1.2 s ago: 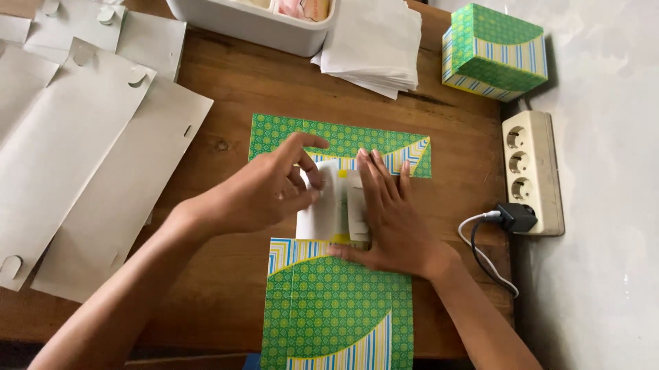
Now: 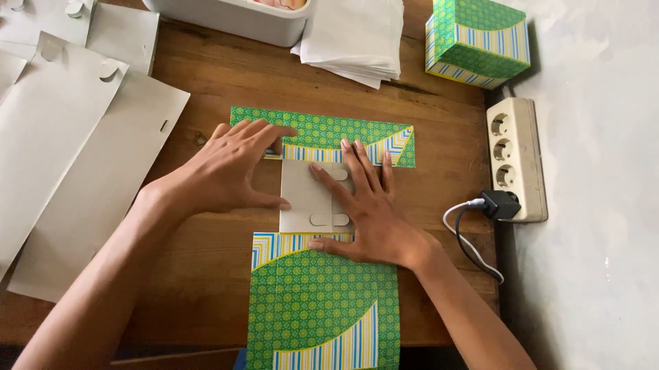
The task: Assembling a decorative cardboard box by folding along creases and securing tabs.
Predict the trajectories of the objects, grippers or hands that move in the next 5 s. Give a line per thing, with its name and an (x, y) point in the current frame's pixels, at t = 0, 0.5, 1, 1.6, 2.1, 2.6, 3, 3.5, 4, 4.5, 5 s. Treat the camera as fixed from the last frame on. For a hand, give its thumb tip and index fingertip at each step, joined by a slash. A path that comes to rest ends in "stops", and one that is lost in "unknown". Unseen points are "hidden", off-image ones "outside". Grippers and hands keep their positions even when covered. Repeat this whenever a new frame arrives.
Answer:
left hand: (289, 210)/(294, 134) (287, 222)/(295, 136) (284, 165)/(289, 133) (286, 235)/(297, 141) (285, 179)/(292, 141) (287, 195)/(293, 137) (287, 225)/(297, 139) (285, 185)/(293, 136) (287, 181)/(291, 137) (289, 213)/(297, 141) (286, 236)/(301, 144)

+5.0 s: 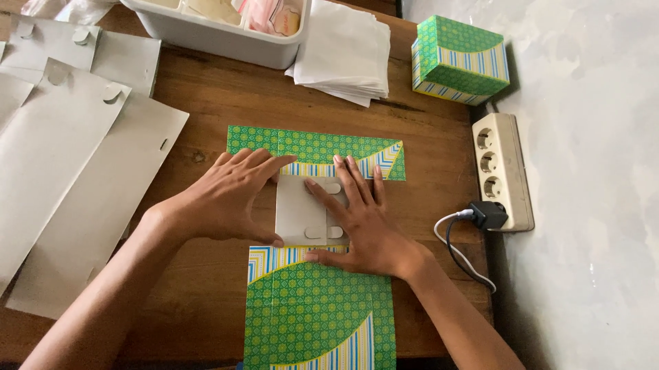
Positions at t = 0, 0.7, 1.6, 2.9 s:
left hand: (281, 251)/(295, 160) (281, 191)/(285, 159) (281, 211)/(291, 163) (277, 196)/(269, 182)
right hand: (305, 260)/(304, 182) (305, 259)/(304, 181) (309, 251)/(307, 179) (385, 164)/(365, 179)

